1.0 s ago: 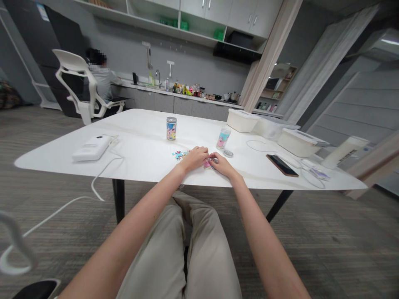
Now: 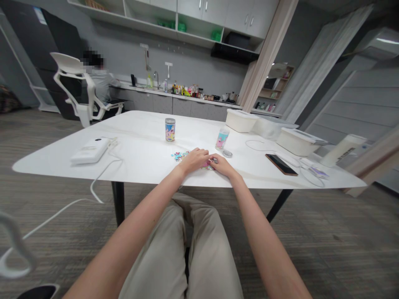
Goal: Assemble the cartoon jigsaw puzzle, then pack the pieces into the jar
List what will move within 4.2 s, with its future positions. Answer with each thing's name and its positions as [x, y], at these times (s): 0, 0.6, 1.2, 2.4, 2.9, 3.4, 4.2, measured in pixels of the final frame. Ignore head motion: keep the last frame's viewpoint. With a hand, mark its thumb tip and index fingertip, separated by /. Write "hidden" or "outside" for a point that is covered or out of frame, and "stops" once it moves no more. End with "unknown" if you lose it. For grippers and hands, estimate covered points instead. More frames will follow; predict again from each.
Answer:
colorful jigsaw puzzle pieces: [206, 164] [203, 163] [203, 160] [205, 161] [204, 160] [201, 159] [188, 155]
left hand: [206, 160]/[208, 160] [200, 156]/[201, 158] [196, 158]/[198, 160] [206, 162]/[204, 162] [206, 158]/[205, 159] [195, 156]/[194, 157] [207, 164]/[204, 163]

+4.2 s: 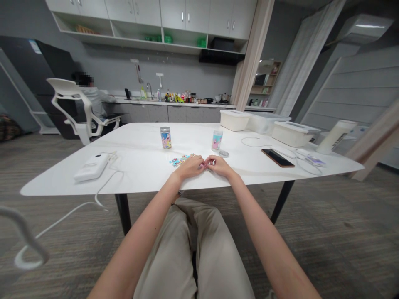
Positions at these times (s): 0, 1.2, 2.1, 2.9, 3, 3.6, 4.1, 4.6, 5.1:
colorful jigsaw puzzle pieces: [186, 159] [182, 161] [180, 161] [181, 160] [181, 160] [197, 161] [201, 162] [198, 160] [196, 161]
left hand: [205, 166]/[203, 166] [205, 160]/[203, 162] [202, 159]/[203, 162] [204, 161]/[203, 162] [203, 160]/[203, 161] [184, 159]/[188, 159] [200, 160]/[201, 161] [192, 153]/[193, 154] [190, 154]/[191, 152]
right hand: [206, 165]/[205, 164] [207, 164]/[205, 161] [209, 163]/[206, 157] [207, 163]/[206, 155] [208, 163]/[206, 155] [208, 162]/[207, 157] [206, 162]/[206, 162] [213, 159]/[210, 158] [203, 165]/[202, 161]

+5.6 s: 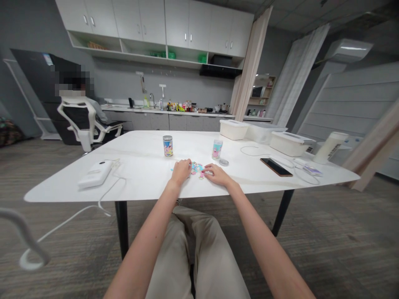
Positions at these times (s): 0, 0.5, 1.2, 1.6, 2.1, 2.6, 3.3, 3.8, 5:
colorful jigsaw puzzle pieces: [196, 169] [199, 169] [182, 169] [181, 170] [198, 168] [196, 168] [200, 170] [183, 168] [198, 169]
left hand: [190, 165]/[191, 165] [194, 166]/[195, 167] [205, 173]/[204, 173] [203, 171]/[203, 173] [194, 163]/[194, 166] [187, 165]/[187, 168] [202, 172]/[200, 173] [201, 174]/[200, 175] [189, 166]/[190, 164]

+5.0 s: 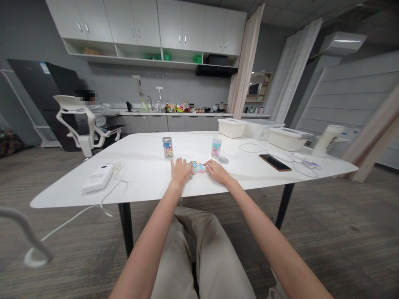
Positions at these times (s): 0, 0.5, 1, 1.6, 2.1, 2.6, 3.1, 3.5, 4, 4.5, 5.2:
left hand: [189, 166]/[190, 163] [189, 169]/[176, 168] [190, 172]/[188, 165] [195, 170]/[193, 164] [198, 172]/[196, 167] [198, 173]/[197, 167] [199, 173]/[203, 168] [198, 172]/[204, 168] [197, 168]/[199, 168] [193, 166]/[190, 163] [192, 166]/[192, 166]
right hand: [206, 166]/[202, 166] [207, 165]/[205, 166] [190, 167]/[188, 165] [208, 169]/[209, 167] [209, 171]/[206, 170] [207, 167]/[205, 163] [204, 167]/[201, 166] [203, 166]/[202, 166] [203, 167]/[201, 167] [200, 169]/[197, 170] [200, 167]/[197, 165]

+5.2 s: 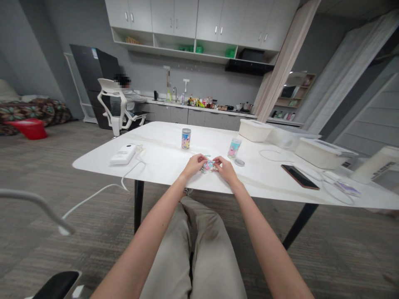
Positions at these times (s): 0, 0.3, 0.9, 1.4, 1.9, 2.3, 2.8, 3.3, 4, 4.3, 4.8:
right hand: [214, 164]/[212, 162] [219, 164]/[217, 165] [217, 164]/[217, 165] [222, 168]/[219, 166] [217, 166]/[215, 166] [220, 167]/[215, 166] [216, 166]/[213, 165] [227, 166]/[224, 165] [227, 172]/[224, 169] [231, 172]/[228, 169] [230, 173]/[222, 170]

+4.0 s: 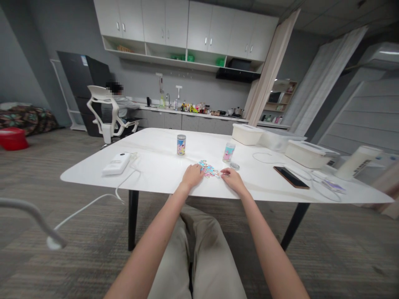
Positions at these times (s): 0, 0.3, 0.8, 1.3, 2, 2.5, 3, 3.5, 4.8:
left hand: [203, 170]/[203, 171] [200, 170]/[201, 169] [197, 166]/[199, 166] [192, 166]/[193, 164] [210, 176]/[211, 172] [211, 178]/[210, 174] [204, 173]/[202, 169] [207, 175]/[206, 171] unknown
right hand: [223, 175]/[220, 173] [227, 175]/[224, 173] [226, 176]/[219, 174] [231, 177]/[224, 172] [227, 177]/[219, 174] [226, 179]/[215, 176] [226, 173]/[222, 168] [217, 162]/[212, 160] [204, 161]/[199, 162]

